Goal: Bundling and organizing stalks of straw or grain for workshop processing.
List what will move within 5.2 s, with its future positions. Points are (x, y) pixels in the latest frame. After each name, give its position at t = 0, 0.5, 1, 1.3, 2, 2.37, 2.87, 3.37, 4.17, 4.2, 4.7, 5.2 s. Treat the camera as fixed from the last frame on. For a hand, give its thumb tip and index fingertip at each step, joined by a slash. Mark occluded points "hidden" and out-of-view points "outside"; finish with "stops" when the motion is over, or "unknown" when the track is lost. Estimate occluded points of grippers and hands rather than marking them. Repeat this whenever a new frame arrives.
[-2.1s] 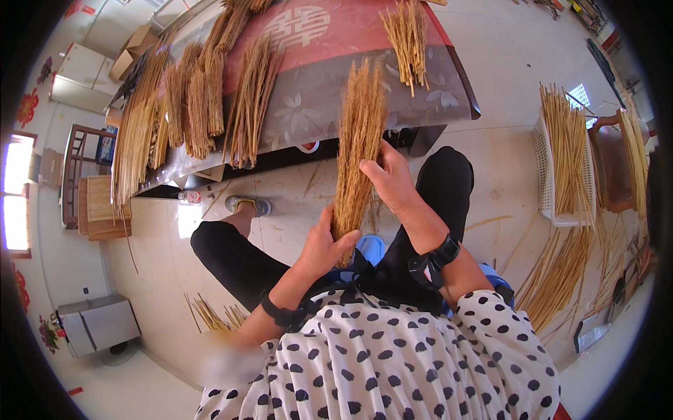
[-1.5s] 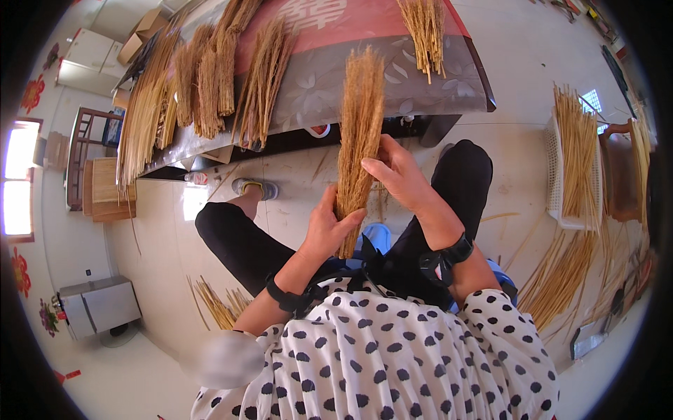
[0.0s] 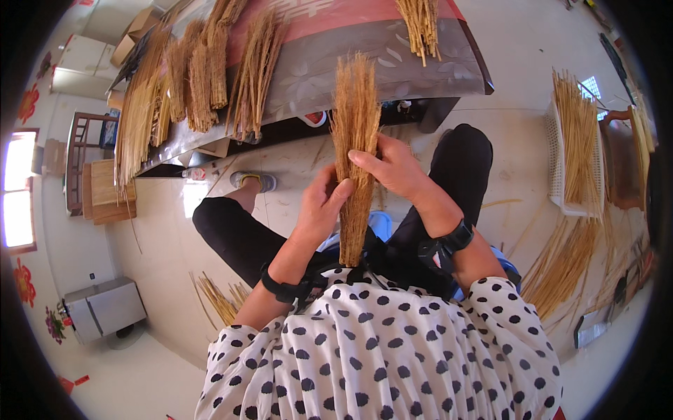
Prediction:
bundle of broom straw: (356, 155) (349, 169) (349, 157) (344, 159) (346, 159) (348, 159) (344, 160) (343, 160) (338, 158) (340, 158) (352, 160) (351, 161)
left hand: (348, 182)/(342, 165) (332, 186)/(331, 171) (338, 175)/(339, 154) (338, 175)/(338, 159) (338, 174)/(338, 163) (340, 173)/(338, 163) (338, 171)/(338, 162) (328, 170)/(325, 167) (329, 168)/(324, 167) (330, 169)/(327, 167) (338, 168)/(329, 168) (358, 195)/(337, 167)
right hand: (353, 155)/(352, 145) (335, 158)/(338, 151) (338, 149)/(341, 143) (335, 148)/(339, 144) (333, 147)/(340, 143) (334, 148)/(340, 142) (334, 147)/(341, 142) (336, 145)/(341, 141) (329, 148)/(337, 143) (330, 149)/(338, 144) (348, 147)/(349, 144) (348, 147)/(349, 142)

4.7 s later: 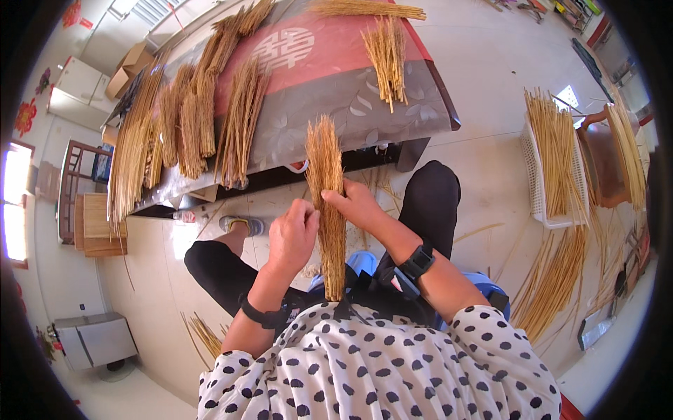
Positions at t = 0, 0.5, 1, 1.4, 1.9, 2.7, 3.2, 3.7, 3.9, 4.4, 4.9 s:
bundle of broom straw: (329, 205) (329, 206) (315, 195) (319, 208) (332, 212) (323, 217) (324, 216) (326, 213) (331, 215) (323, 222) (324, 226)
left hand: (316, 213)/(308, 214) (337, 237)/(317, 212) (324, 241)/(303, 207) (310, 244)/(302, 213) (324, 244)/(317, 215) (321, 245)/(310, 219) (321, 246)/(311, 221) (319, 247)/(309, 218) (312, 260)/(308, 224) (301, 274)/(300, 238) (308, 261)/(308, 232)
right hand: (325, 193)/(327, 190) (325, 194)/(327, 188) (340, 184)/(336, 190) (422, 227)/(417, 231) (483, 310)/(492, 309) (479, 319)/(499, 321) (481, 317)/(502, 314) (485, 314)/(511, 305) (485, 314)/(512, 303) (483, 311)/(509, 301) (478, 319)/(511, 311)

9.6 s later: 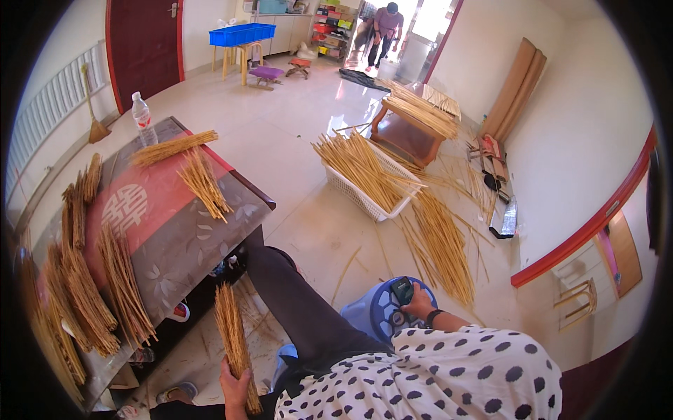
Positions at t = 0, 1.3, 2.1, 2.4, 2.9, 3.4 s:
bundle of broom straw: (234, 346) (230, 344) (230, 346) (231, 343) (221, 326) (221, 339)
left hand: (248, 372)/(228, 354) (243, 370)/(229, 354) (243, 371)/(226, 355) (248, 376)/(227, 359) (258, 364)/(216, 347) (248, 364)/(222, 353)
right hand: (401, 310)/(415, 284) (404, 307)/(419, 284) (411, 291)/(426, 273) (382, 279)/(392, 261) (246, 354)/(222, 328) (229, 352)/(215, 342)

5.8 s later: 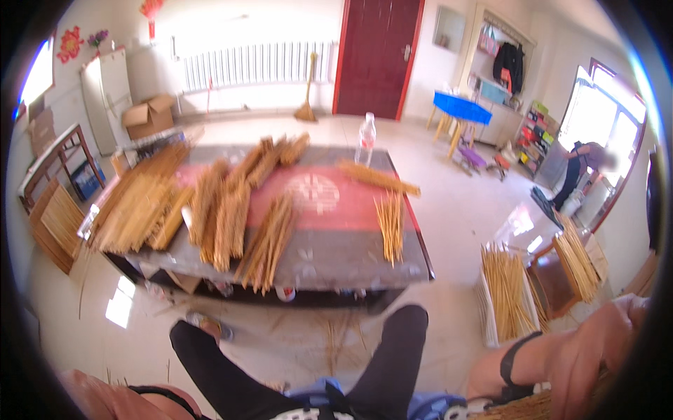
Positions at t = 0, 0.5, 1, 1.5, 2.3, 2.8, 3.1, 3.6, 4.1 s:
bundle of broom straw: (535, 406) (568, 383) (531, 367) (400, 281) (314, 312) (313, 315) (318, 322) (326, 329) (327, 332)

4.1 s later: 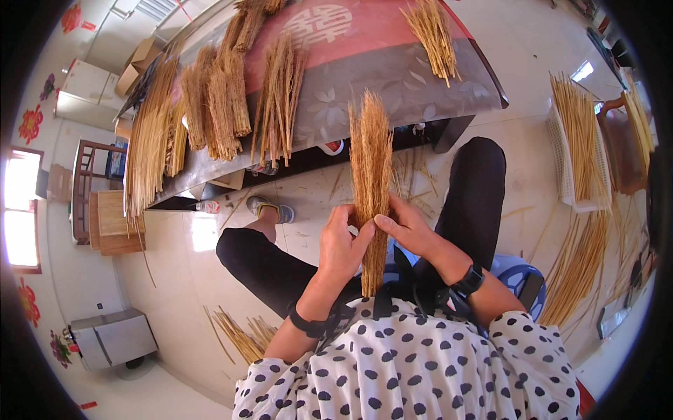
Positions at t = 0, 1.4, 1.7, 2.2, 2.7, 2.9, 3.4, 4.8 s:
left hand: (368, 221)/(357, 211) (363, 212)/(361, 197) (359, 213)/(360, 198) (370, 214)/(358, 196) (364, 210)/(360, 194) (363, 210)/(362, 192) (375, 206)/(356, 187) (363, 205)/(363, 185)

